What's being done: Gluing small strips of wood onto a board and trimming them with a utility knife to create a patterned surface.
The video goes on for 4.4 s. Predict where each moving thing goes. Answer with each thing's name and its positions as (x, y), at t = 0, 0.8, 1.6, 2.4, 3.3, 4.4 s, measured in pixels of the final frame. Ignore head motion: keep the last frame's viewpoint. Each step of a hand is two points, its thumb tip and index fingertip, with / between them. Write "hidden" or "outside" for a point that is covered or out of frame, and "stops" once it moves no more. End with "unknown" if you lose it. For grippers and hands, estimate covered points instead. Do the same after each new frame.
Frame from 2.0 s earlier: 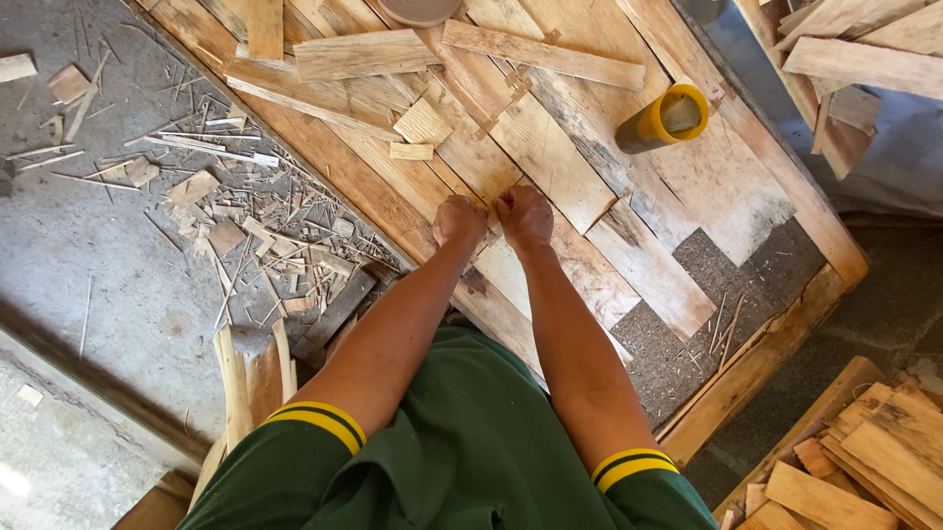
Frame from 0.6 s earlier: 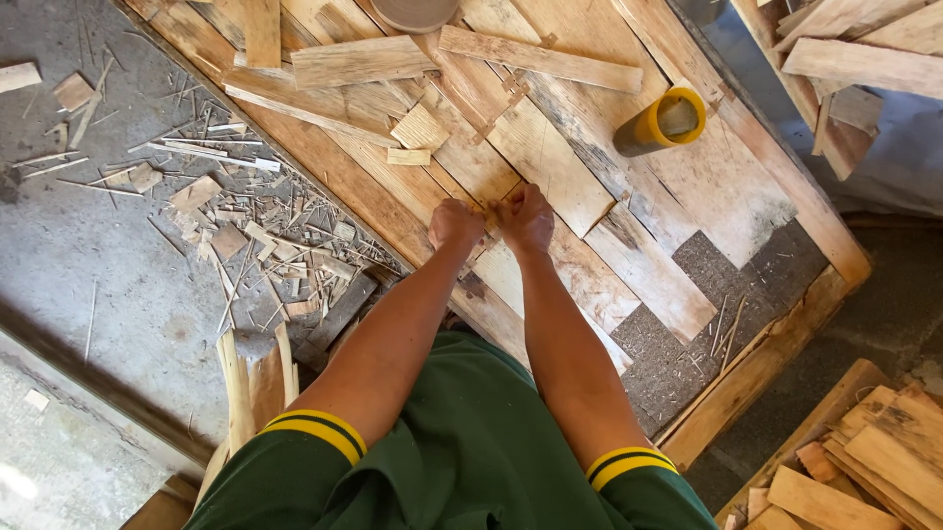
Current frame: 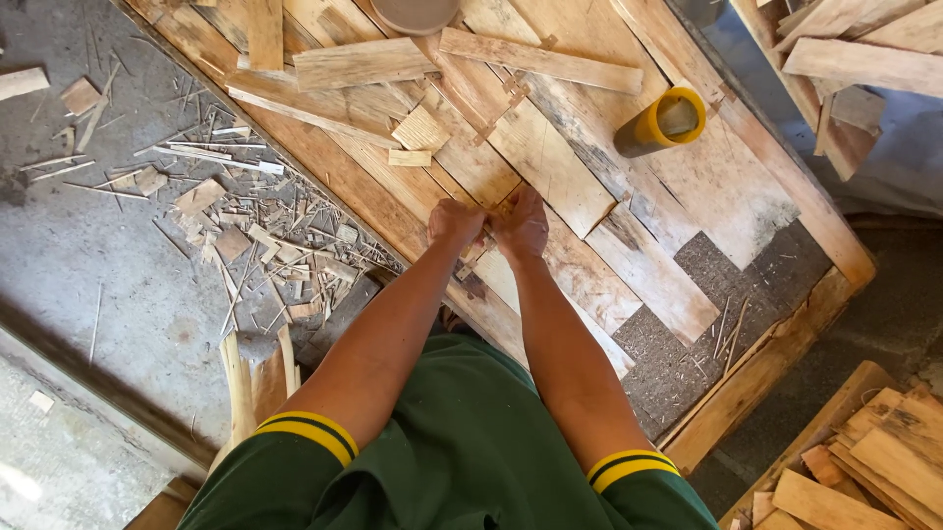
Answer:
red utility knife: hidden hidden (549, 305) (515, 240) (511, 242) (563, 300)
strip of brown paper tape: (489, 218) (489, 217) (478, 226) (476, 230) (474, 232) (419, 260)
left hand: (483, 203)/(477, 232) (481, 217)/(454, 229) (481, 221)/(474, 225) (478, 225)/(472, 224) (479, 211)/(478, 214) (425, 244)/(424, 241)
right hand: (492, 204)/(515, 195) (492, 205)/(514, 208) (539, 329)/(567, 311) (526, 261)/(535, 237) (521, 261)/(525, 239) (479, 227)/(484, 216)

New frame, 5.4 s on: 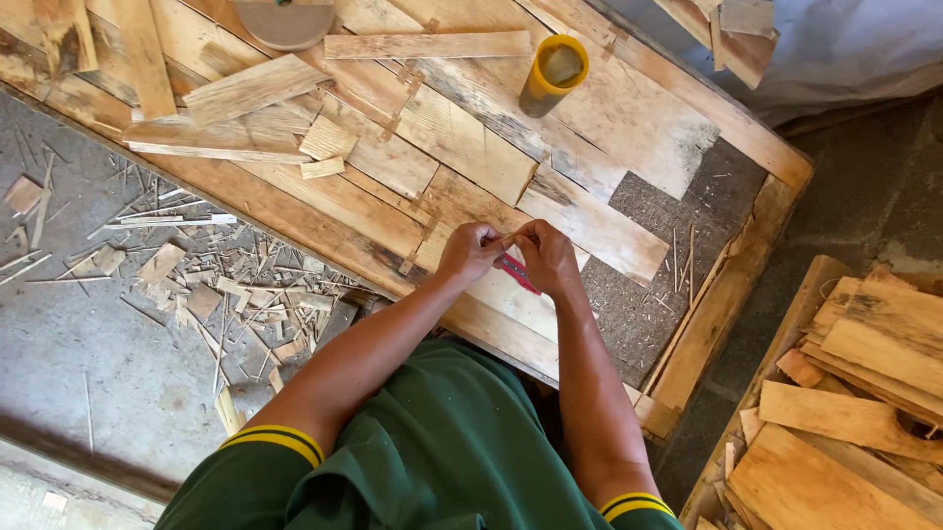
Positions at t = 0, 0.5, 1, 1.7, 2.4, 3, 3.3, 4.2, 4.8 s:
strip of brown paper tape: (507, 240) (516, 196) (515, 208) (511, 225) (509, 228) (517, 213) (511, 207) (515, 202) (519, 197)
left hand: (510, 242)/(503, 250) (515, 210)/(506, 199) (507, 211)/(508, 209) (513, 227)/(517, 225) (510, 229)/(513, 229) (516, 214)/(513, 220) (519, 208)/(512, 208) (507, 215)/(507, 222) (508, 214)/(504, 227)
right hand: (520, 236)/(521, 238) (526, 200)/(525, 179) (528, 199)/(526, 188) (617, 244)/(678, 246) (601, 250)/(668, 258) (535, 210)/(535, 198) (525, 202)/(527, 198) (519, 196)/(524, 196) (529, 188)/(535, 189)

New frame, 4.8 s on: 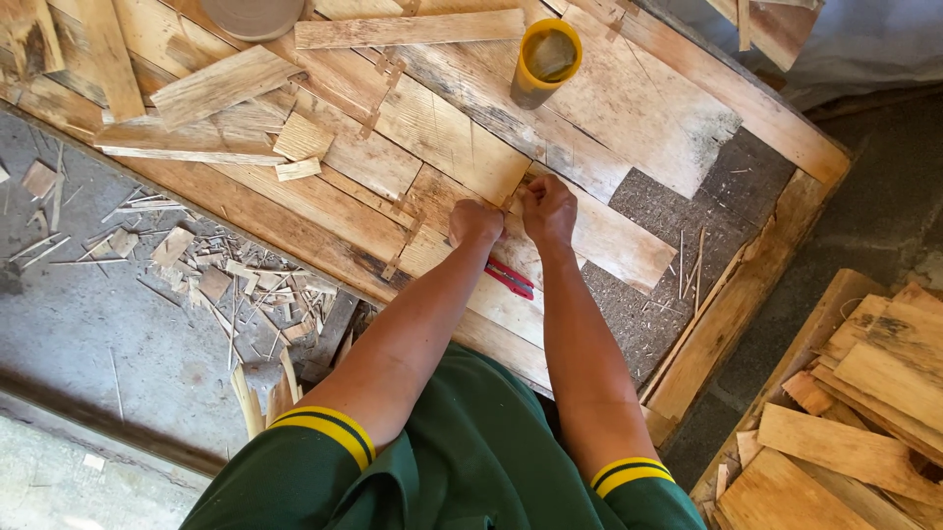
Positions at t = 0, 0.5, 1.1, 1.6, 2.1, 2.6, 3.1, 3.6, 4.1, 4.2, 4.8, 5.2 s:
red utility knife: (505, 275) (505, 275) (505, 275) (490, 274) (513, 286) (549, 238) (534, 227) (534, 228) (549, 250) (549, 251) (534, 234) (539, 244)
strip of brown paper tape: (513, 197) (505, 201) (493, 215) stops
left hand: (503, 215)/(498, 230) (499, 218)/(492, 233) (474, 196)/(483, 216) (490, 215)/(485, 226) (486, 216)/(482, 218) (490, 218)/(491, 219) stops
right hand: (522, 188)/(529, 189) (508, 192)/(527, 195) (497, 212)/(522, 189) (487, 281)/(494, 266) (526, 304)/(528, 283) (566, 259)/(571, 237) (555, 243)/(554, 224) (559, 239)/(552, 227) (574, 261)/(567, 247) (578, 264)/(572, 246) (560, 247)/(553, 237) (568, 260)/(558, 246)

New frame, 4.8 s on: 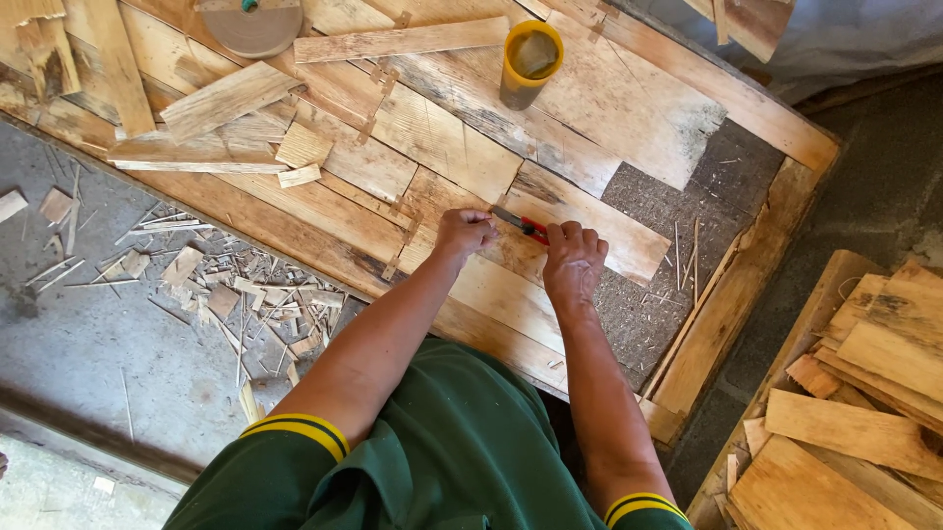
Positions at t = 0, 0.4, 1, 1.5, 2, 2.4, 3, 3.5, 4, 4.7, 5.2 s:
red utility knife: (532, 228) (537, 238) (528, 262) stops
strip of brown paper tape: (488, 219) (490, 218) (501, 218) (513, 214) (531, 164) (524, 159) (521, 158) (519, 156) stops
left hand: (493, 222)/(491, 220) (492, 220)/(493, 219) (488, 192)/(506, 213) (503, 191)/(514, 217) (511, 210)/(517, 190) (523, 222)/(521, 185) stops
right hand: (558, 241)/(551, 232) (566, 254)/(556, 240) (539, 234)/(533, 224) (522, 215)/(524, 216) (549, 155)/(551, 153) (532, 148)/(535, 148) (532, 145)/(535, 145) (531, 147)/(532, 146) (529, 146)/(531, 145) (518, 147)/(530, 141) (519, 144)/(546, 116)

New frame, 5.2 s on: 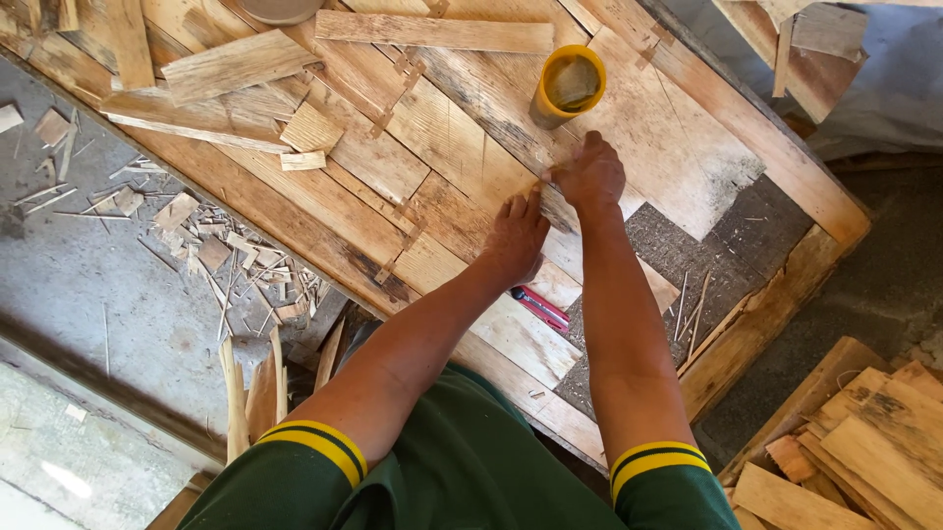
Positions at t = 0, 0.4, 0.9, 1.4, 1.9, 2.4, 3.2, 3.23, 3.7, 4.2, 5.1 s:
left hand: (536, 252)/(536, 216) (537, 256)/(533, 217) (529, 262)/(531, 219) (552, 238)/(562, 191) (566, 233)/(569, 175) (532, 254)/(543, 196) (505, 259)/(522, 214) (503, 260)/(522, 215) (465, 296)/(484, 245) (396, 268)/(402, 208) (358, 304)/(396, 246)
right hand: (545, 172)/(579, 147) (554, 162)/(581, 164) (537, 186)/(578, 162) (584, 229)/(617, 202) (575, 233)/(620, 205) (576, 230)/(620, 203) (575, 224)/(619, 198) (575, 224)/(619, 198) (573, 225)/(616, 196) (534, 239)/(590, 215) (418, 298)/(463, 275)

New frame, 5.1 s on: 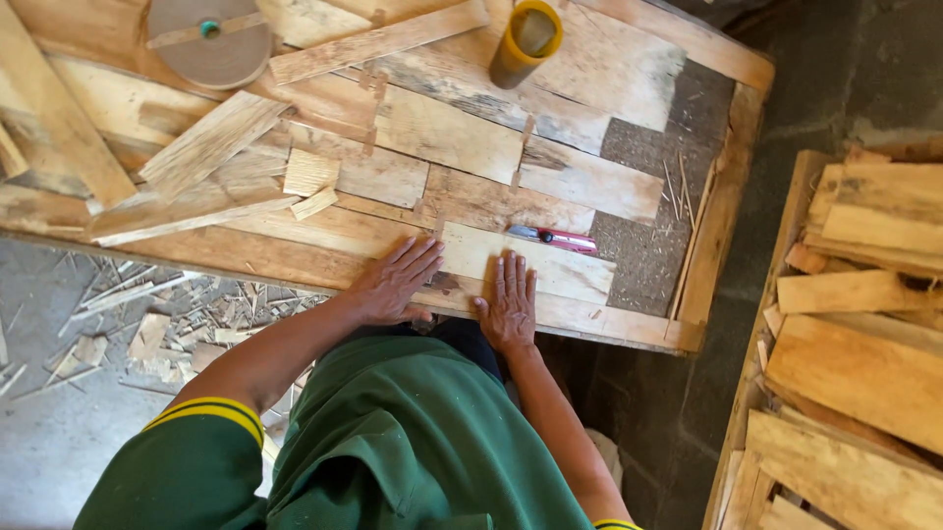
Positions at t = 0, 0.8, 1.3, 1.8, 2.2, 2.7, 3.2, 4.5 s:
bunch of thin wood slivers: (679, 187) (679, 187) (687, 187) (677, 184) (686, 189) (608, 223) (497, 271) (413, 321)
left hand: (434, 322)/(441, 257) (423, 314)/(394, 263) (439, 323)/(402, 279) (439, 323)/(402, 283) (430, 326)/(392, 290) (505, 264)/(505, 266) (425, 259)/(453, 249) (347, 315)/(371, 312)
right hand: (474, 296)/(503, 258) (673, 227)/(709, 213) (677, 212)/(707, 201) (676, 211)/(686, 206) (680, 221)/(701, 207) (564, 245)/(558, 230) (466, 295)/(454, 266) (653, 221)/(670, 205)

